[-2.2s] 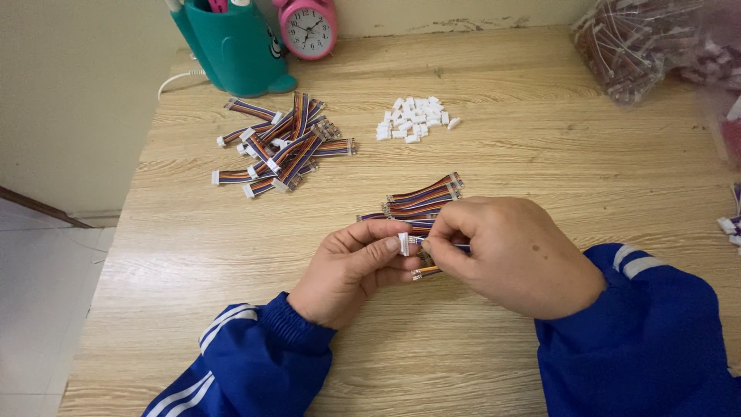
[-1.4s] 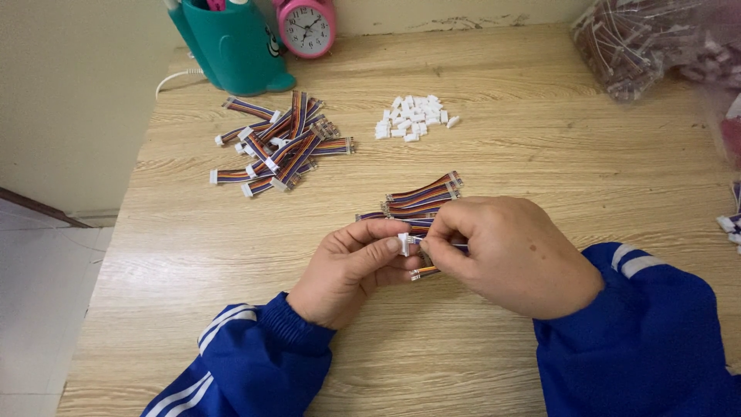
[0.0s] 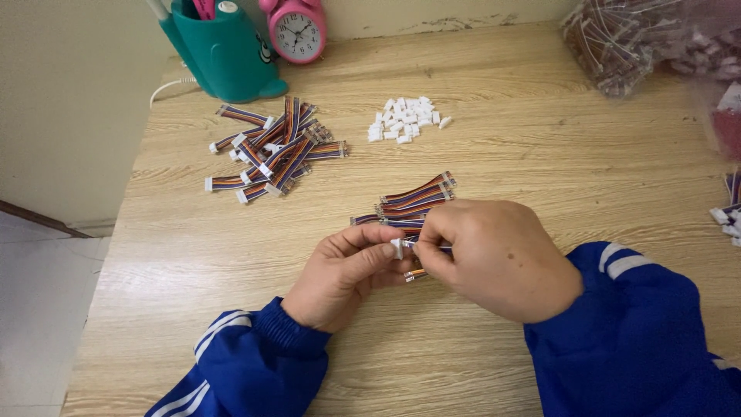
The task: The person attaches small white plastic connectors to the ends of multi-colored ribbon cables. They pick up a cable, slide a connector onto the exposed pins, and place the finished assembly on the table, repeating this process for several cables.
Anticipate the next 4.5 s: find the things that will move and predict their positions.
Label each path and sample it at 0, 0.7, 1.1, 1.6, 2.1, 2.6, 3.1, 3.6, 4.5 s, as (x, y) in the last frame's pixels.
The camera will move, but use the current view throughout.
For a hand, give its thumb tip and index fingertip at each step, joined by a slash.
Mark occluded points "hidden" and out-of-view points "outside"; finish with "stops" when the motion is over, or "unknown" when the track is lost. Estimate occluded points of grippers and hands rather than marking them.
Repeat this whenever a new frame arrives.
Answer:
multi-colored ribbon cable: (421, 254) (418, 264) (413, 267) (406, 263) (403, 263) (407, 262) (409, 262) stops
left hand: (394, 252)/(400, 237) (396, 263)/(401, 255) (397, 262)/(399, 266) (389, 258)/(394, 259) (388, 259)/(395, 256) (386, 254)/(397, 241) (389, 253)/(398, 237) (390, 251)/(395, 241) (393, 257)/(395, 249)
right hand: (428, 246)/(440, 255) (419, 255)/(434, 263) (414, 258)/(428, 265) (407, 255)/(428, 265) (398, 259)/(420, 266) (402, 247)/(420, 261) (403, 249)/(416, 260) (405, 245)/(418, 260) (405, 252)/(422, 267)

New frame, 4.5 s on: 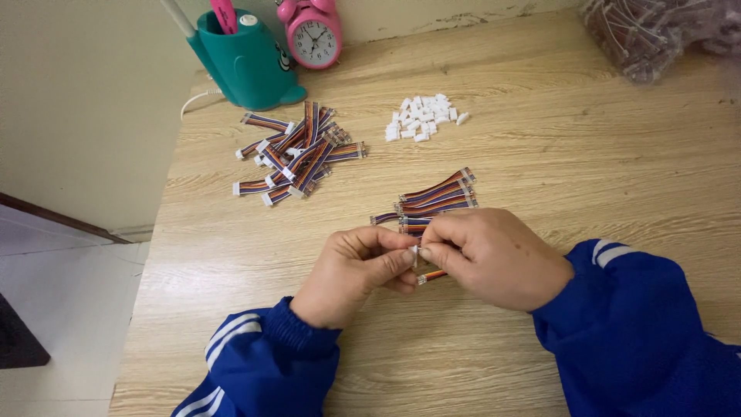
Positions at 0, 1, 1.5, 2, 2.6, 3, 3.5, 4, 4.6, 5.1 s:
multi-colored ribbon cable: (432, 264) (427, 253) (426, 253) (424, 256) (425, 262) (427, 254) (428, 258) (433, 261) (432, 257) (403, 240)
left hand: (414, 254)/(415, 246) (414, 247)/(416, 233) (420, 248)/(420, 230) (422, 252)/(420, 236) (418, 260)/(418, 246) (410, 246)/(413, 234) (413, 245)/(415, 240) (407, 239)/(413, 237) (403, 234)/(407, 226) (386, 244)/(388, 252)
right hand: (426, 248)/(443, 263) (427, 247)/(435, 259) (425, 244)/(431, 255) (423, 247)/(431, 260) (422, 250)/(432, 262) (429, 254)/(428, 256) (428, 247)/(431, 256) (425, 249)/(426, 265) (421, 250)/(422, 260) (404, 252)/(411, 260)

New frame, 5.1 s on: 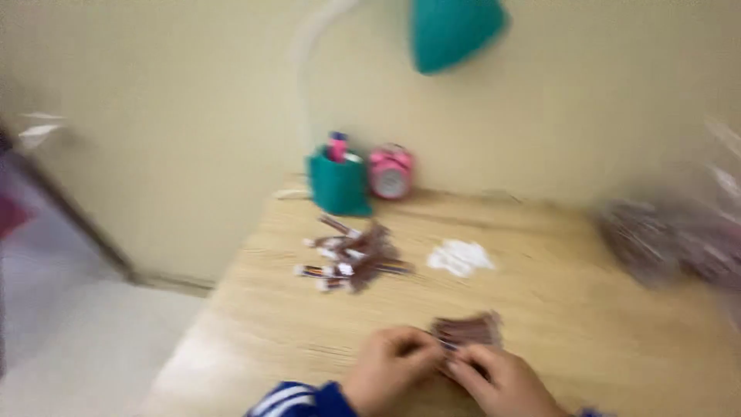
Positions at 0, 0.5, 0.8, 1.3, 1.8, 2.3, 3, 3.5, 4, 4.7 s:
small white plastic connector: hidden hidden hidden (464, 355) (468, 361) (467, 363) (469, 362) (464, 359) (453, 345) (442, 319)
multi-colored ribbon cable: (452, 353) (468, 362) (480, 367) (479, 370) (482, 375) (481, 377) (483, 379) (487, 378) (477, 362) (477, 346)
right hand: (450, 365)/(455, 376) (435, 330)/(432, 330) (474, 369)/(469, 371) (477, 367)/(472, 374) (477, 365)/(479, 376) (477, 368)/(481, 380) (476, 363)/(480, 380) (478, 357)/(478, 374) (485, 362)/(479, 375) (492, 356)/(478, 358)

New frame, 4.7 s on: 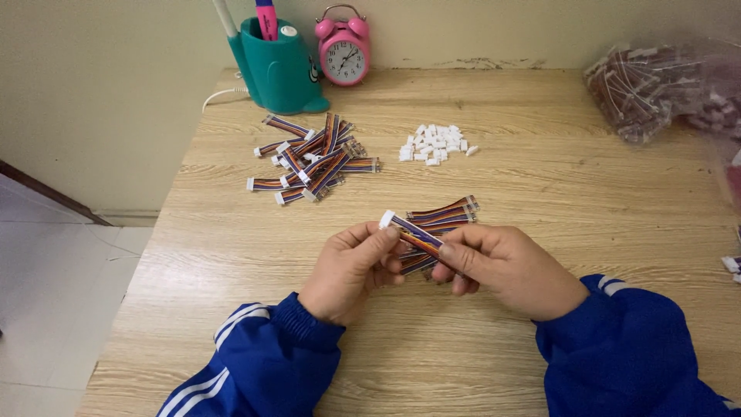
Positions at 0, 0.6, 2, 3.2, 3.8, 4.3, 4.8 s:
small white plastic connector: (387, 219) (384, 203) (369, 213) (395, 233) (403, 231) (412, 237) (411, 239)
multi-colored ribbon cable: (426, 241) (426, 236) (411, 243) (419, 248) (430, 251) (434, 253) (444, 256)
left hand: (398, 229)/(400, 238) (392, 225)/(396, 235) (408, 239)/(401, 254) (415, 248)/(412, 254) (404, 239)/(406, 246) (413, 247)/(414, 249) (415, 247)/(418, 249)
right hand: (442, 249)/(428, 253) (444, 250)/(428, 234) (431, 259)/(414, 233) (423, 260)/(415, 264) (423, 259)/(422, 264) (419, 258)/(417, 267) (419, 262)/(417, 268)

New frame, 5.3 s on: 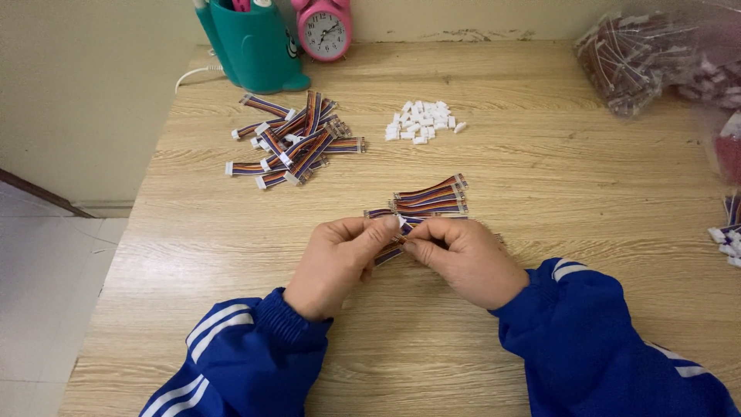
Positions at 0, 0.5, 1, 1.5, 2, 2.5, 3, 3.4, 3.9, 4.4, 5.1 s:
small white plastic connector: (399, 220) (401, 222) (402, 222) (398, 222) (399, 225) (392, 236) (401, 243) (398, 237) (382, 223) (397, 233) (401, 236)
multi-colored ribbon cable: (431, 236) (431, 236) (431, 237) (428, 238) (430, 240) (423, 251) (428, 256) (427, 251) (413, 237) (422, 245) (423, 243)
left hand: (390, 215)/(392, 235) (398, 227)/(396, 232) (396, 225)/(396, 232) (396, 226)/(395, 235) (384, 212)/(387, 223) (393, 228)/(394, 242) (398, 229)/(398, 253) (393, 222)/(396, 246) (375, 212)/(379, 231) (390, 224)/(393, 241) (393, 228)/(396, 243)
right hand: (407, 240)/(403, 247) (410, 239)/(407, 248) (408, 238)/(407, 250) (407, 244)/(406, 256) (407, 244)/(408, 255) (404, 258)/(407, 270) (414, 259)/(421, 273) (407, 260)/(413, 273) (416, 269)/(415, 272) (414, 254)/(425, 267) (416, 252)/(431, 269)

